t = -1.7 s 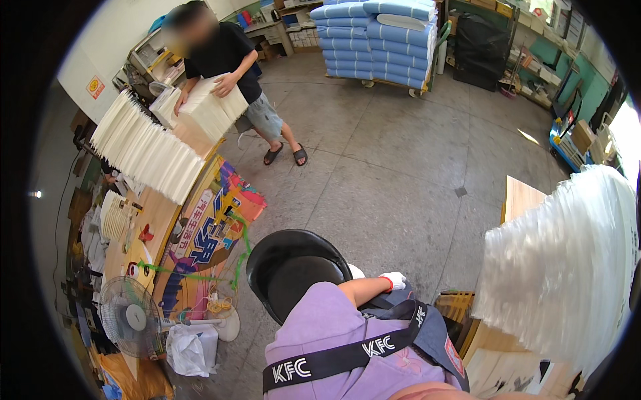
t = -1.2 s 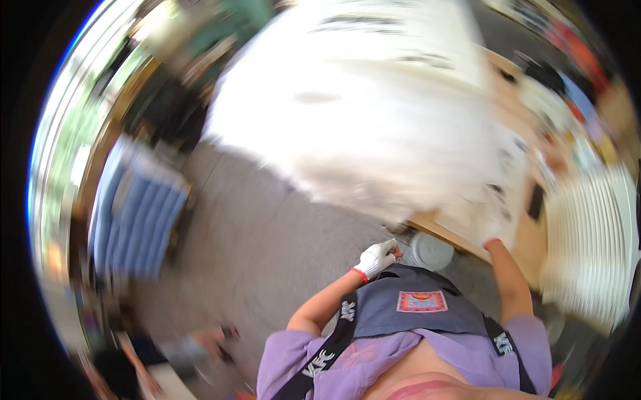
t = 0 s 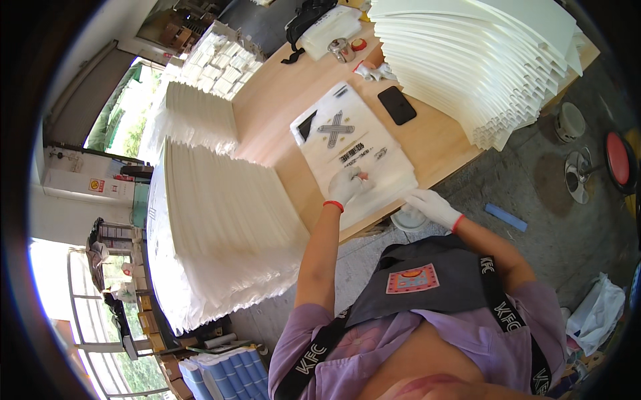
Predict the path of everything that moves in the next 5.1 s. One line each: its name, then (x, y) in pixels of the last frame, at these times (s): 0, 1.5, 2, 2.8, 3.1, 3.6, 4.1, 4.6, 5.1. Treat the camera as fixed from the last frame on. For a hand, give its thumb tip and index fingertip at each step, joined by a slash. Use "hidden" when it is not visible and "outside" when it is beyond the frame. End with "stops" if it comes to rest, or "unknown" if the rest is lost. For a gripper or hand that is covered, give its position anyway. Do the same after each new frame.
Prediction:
clear printed plastic bag: (351, 152) (369, 145) (360, 145) (393, 129) (385, 141) (361, 152) (344, 159) (333, 160) (344, 157)
bundle of cream drawing paper: (501, 15) (501, 15) (501, 15) outside (491, 34) (401, 89) (401, 108) (410, 181) (377, 168)
left hand: (362, 177)/(364, 178) (358, 160)/(353, 145) (375, 149)/(370, 135) (396, 78)/(405, 72) (416, 25)/(439, 33) (344, 103)/(336, 87) (336, 140)/(329, 118) (375, 197)/(374, 180) (397, 182)/(403, 172)
right hand: (406, 198)/(403, 201) (561, 108)/(553, 105) (546, 109)/(534, 109) (545, 48)/(543, 35) (453, 116)/(458, 92) (447, 111)/(440, 79) (428, 147)/(442, 145) (419, 174)/(420, 176) (388, 187)/(383, 183)

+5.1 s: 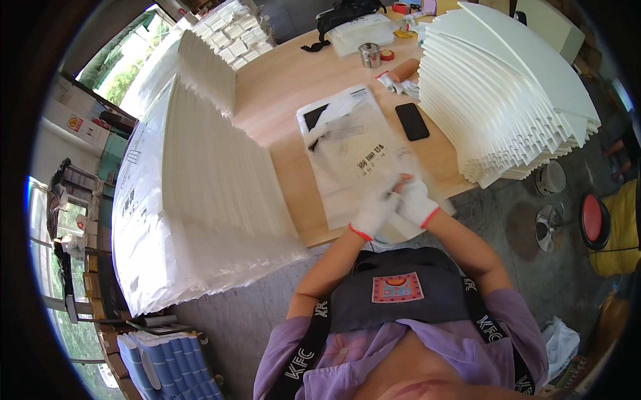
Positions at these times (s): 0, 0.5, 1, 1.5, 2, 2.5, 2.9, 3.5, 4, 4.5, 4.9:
clear printed plastic bag: (363, 155) (372, 182) (377, 197) (376, 186) (171, 168) (138, 189) stops
bundle of cream drawing paper: (381, 175) (379, 199) (377, 199) (375, 179) (162, 150) (139, 183) stops
clear printed plastic bag: hidden (331, 153) (331, 153) (331, 153) (331, 153) (331, 153) (331, 153) (355, 156) (357, 154) (487, 145) (462, 154)
left hand: (407, 192)/(415, 184) (346, 232)/(340, 232) (357, 262)/(351, 263) (350, 239)/(351, 245) (115, 272)/(108, 251) (163, 306)/(161, 296) (359, 212)/(355, 209) (367, 182)/(368, 184) (349, 138)/(352, 128) (423, 173)/(425, 161) (430, 118)/(432, 110)
right hand: (391, 196)/(385, 191) (428, 209)/(432, 209) (434, 247)/(441, 251) (435, 208)/(431, 214) (293, 156)/(278, 163) (217, 177)/(240, 202) (428, 214)/(423, 226) (405, 205)/(399, 214) (404, 180)/(407, 188) (406, 191)/(407, 189) (552, 108)/(557, 99)

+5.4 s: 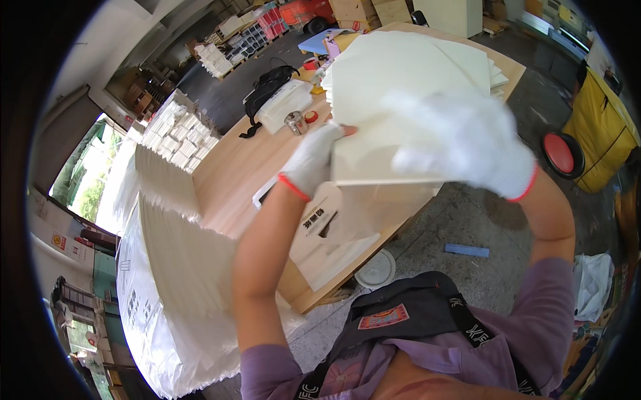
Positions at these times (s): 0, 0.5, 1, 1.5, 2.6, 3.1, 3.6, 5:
clear printed plastic bag: (330, 215) (300, 220) (285, 226) (289, 217) (326, 264) (331, 249) (249, 267) (132, 303)
bundle of cream drawing paper: (396, 115) (365, 121) (342, 214) (351, 235) (333, 260) (330, 239) (243, 250) (131, 299)
clear printed plastic bag: hidden hidden hidden hidden (270, 203) (270, 203) (270, 203) (314, 220)
left hand: (343, 126)/(351, 126) (375, 219)/(348, 169) (277, 212)/(274, 193) (363, 241)/(370, 220) (347, 325)/(340, 328) (324, 309)/(328, 310) (254, 327)/(236, 320) (328, 241)/(328, 245)
right hand: (407, 148)/(408, 104) (358, 180)/(359, 164) (393, 223)/(391, 215) (343, 229)/(341, 230) (406, 287)/(411, 280) (398, 248)/(407, 252) (318, 253)/(308, 257) (369, 249)/(369, 260)

